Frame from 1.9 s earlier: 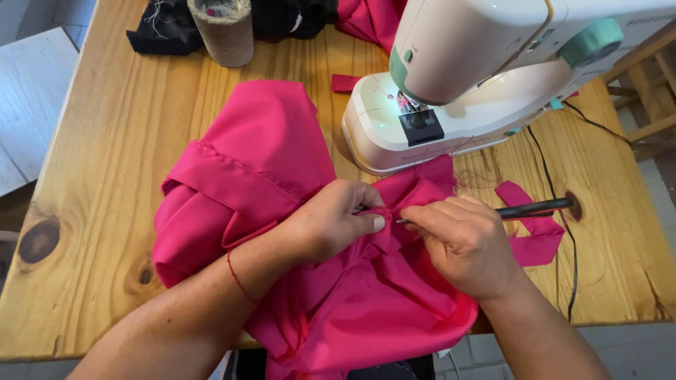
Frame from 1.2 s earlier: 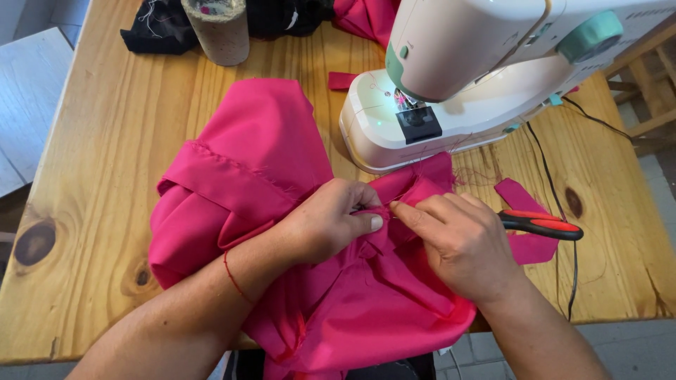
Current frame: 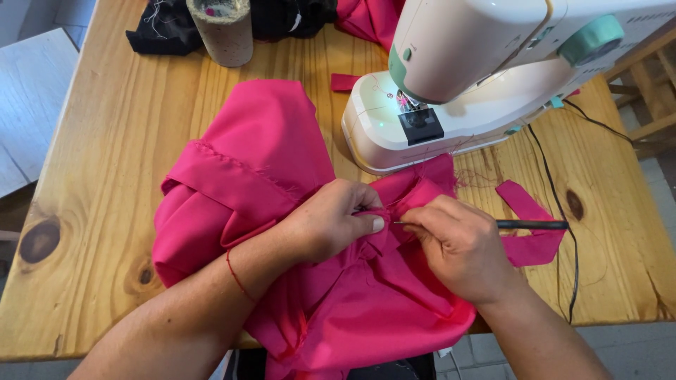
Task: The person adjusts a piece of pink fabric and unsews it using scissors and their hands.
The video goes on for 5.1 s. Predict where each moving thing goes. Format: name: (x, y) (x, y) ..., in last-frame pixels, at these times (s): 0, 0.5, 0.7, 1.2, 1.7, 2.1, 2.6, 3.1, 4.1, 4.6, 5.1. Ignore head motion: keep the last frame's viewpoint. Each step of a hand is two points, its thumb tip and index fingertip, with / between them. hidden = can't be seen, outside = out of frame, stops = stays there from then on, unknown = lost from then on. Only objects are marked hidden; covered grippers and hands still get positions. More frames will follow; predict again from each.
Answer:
scissors with black and red handles: (504, 224) (504, 239) (503, 241) (501, 243) (503, 239) (504, 234) (513, 232) (502, 230) (509, 233) stops
right hand: (404, 219)/(400, 220) (398, 225)/(402, 227) (398, 226)/(404, 231) (395, 227)/(402, 229) (398, 220)/(398, 226) (406, 228)/(398, 221) (410, 215)/(408, 218) (413, 220)/(419, 238) (409, 224)/(400, 218) (406, 224)/(396, 217) (407, 227)/(392, 215)

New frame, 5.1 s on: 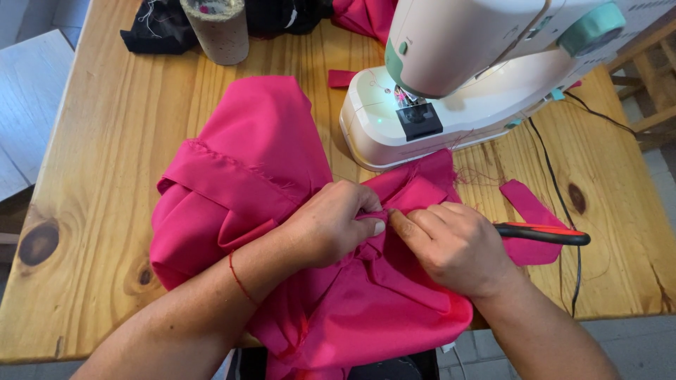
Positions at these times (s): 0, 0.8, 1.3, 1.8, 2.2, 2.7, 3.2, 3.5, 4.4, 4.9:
scissors with black and red handles: (505, 229) (498, 214) (490, 214) (489, 214) (491, 210) (470, 210) (456, 219) (447, 227) (503, 214) (511, 229)
left hand: (377, 225)/(381, 217) (386, 210)/(393, 202) (376, 193)/(373, 208) (378, 209)/(402, 198) (378, 228)/(390, 217) (368, 196)/(370, 200) (384, 201)/(357, 229) (373, 212)/(371, 214) (385, 206)/(394, 201) (385, 205)/(395, 199)
right hand: (406, 224)/(391, 212) (386, 238)/(405, 217) (402, 247)/(393, 231) (415, 224)/(403, 220) (425, 226)/(423, 235) (406, 252)/(409, 255) (381, 251)/(381, 250) (370, 275)/(370, 269) (410, 196)/(411, 201) (443, 197)/(438, 157)

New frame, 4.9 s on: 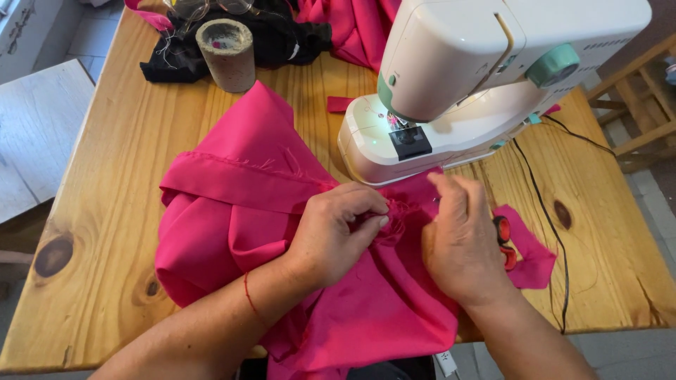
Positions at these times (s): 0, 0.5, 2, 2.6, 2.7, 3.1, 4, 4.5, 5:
scissors with black and red handles: (500, 241) (512, 241) (506, 249) (507, 252) (506, 253) (501, 235) (504, 231) (517, 240) (510, 237)
right hand: (436, 211)/(430, 174) (414, 215)/(406, 215) (419, 223)/(407, 212) (423, 227)/(410, 219) (424, 227)/(410, 220) (401, 217)/(404, 205) (411, 209)/(403, 211) (427, 207)/(420, 178) (405, 219)/(402, 211)

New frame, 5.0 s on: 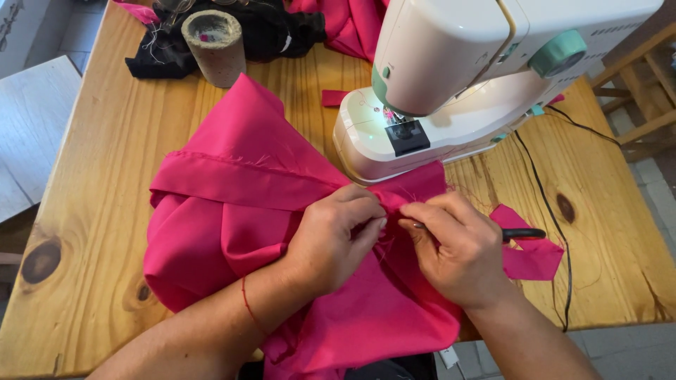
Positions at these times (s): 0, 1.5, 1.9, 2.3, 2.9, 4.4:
scissors with black and red handles: (508, 233) (490, 218) (494, 202) (499, 211) (511, 246) (509, 251)
left hand: (382, 219)/(386, 219) (379, 226)/(382, 228) (393, 226)/(397, 230) (389, 220)/(394, 229) (380, 219)/(379, 226) (381, 222)/(381, 229)
right hand: (401, 216)/(397, 207) (397, 218)/(391, 223) (405, 215)/(400, 227) (401, 212)/(393, 200) (421, 217)/(406, 213) (417, 223)/(401, 214)

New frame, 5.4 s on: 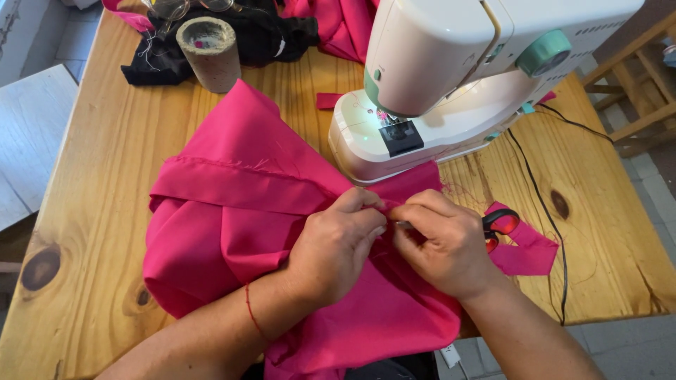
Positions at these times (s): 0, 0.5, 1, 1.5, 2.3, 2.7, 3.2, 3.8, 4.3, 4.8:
scissors with black and red handles: (487, 225) (494, 220) (484, 221) (514, 233) (501, 247) (500, 247) (502, 237) (495, 233) (485, 231) (481, 226)
left hand: (381, 222)/(384, 227) (381, 220)/(378, 220) (378, 221)/(375, 219) (374, 219)/(381, 221) (378, 220)/(382, 221) (378, 221)/(382, 221) (379, 223)/(381, 225) (372, 223)/(372, 226) (367, 226)/(376, 225) (376, 221)/(379, 222)
right hand: (392, 219)/(388, 220) (403, 211)/(401, 209) (386, 224)/(387, 207) (420, 204)/(408, 181) (397, 218)/(399, 219) (400, 215)/(395, 217) (398, 214)/(401, 197) (399, 204)/(400, 207) (388, 218)/(382, 214) (390, 217)/(380, 216)

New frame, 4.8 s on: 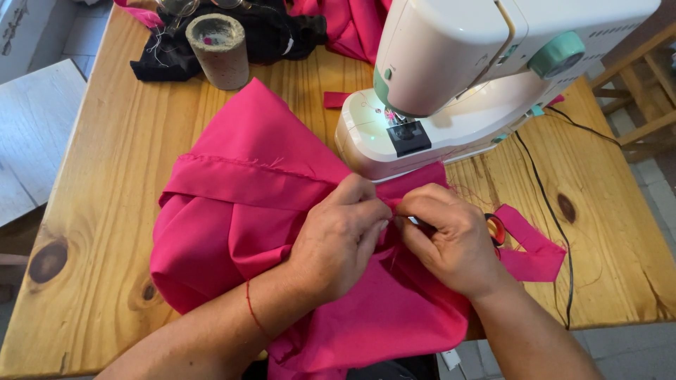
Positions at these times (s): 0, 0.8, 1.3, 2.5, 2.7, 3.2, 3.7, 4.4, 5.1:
pink fabric garment: (290, 210) (288, 209) (287, 207) (274, 209) (274, 208) (279, 210) stops
scissors with black and red handles: (490, 227) (503, 242) (540, 248) (520, 197) stops
left hand: (383, 220)/(386, 221) (372, 216)/(372, 222) (367, 211)/(381, 214) (354, 192)/(372, 192) (348, 187)/(370, 188) (374, 213)/(374, 206) (378, 221)/(378, 211) (377, 224)/(378, 209) (375, 217)/(378, 210)
right hand: (397, 216)/(387, 216) (419, 226)/(396, 196) (455, 202)/(441, 167) (404, 210)/(398, 216) (405, 209)/(397, 212) (420, 197)/(419, 191) (391, 211)/(393, 216) (396, 211)/(398, 216) (416, 205)/(417, 206)

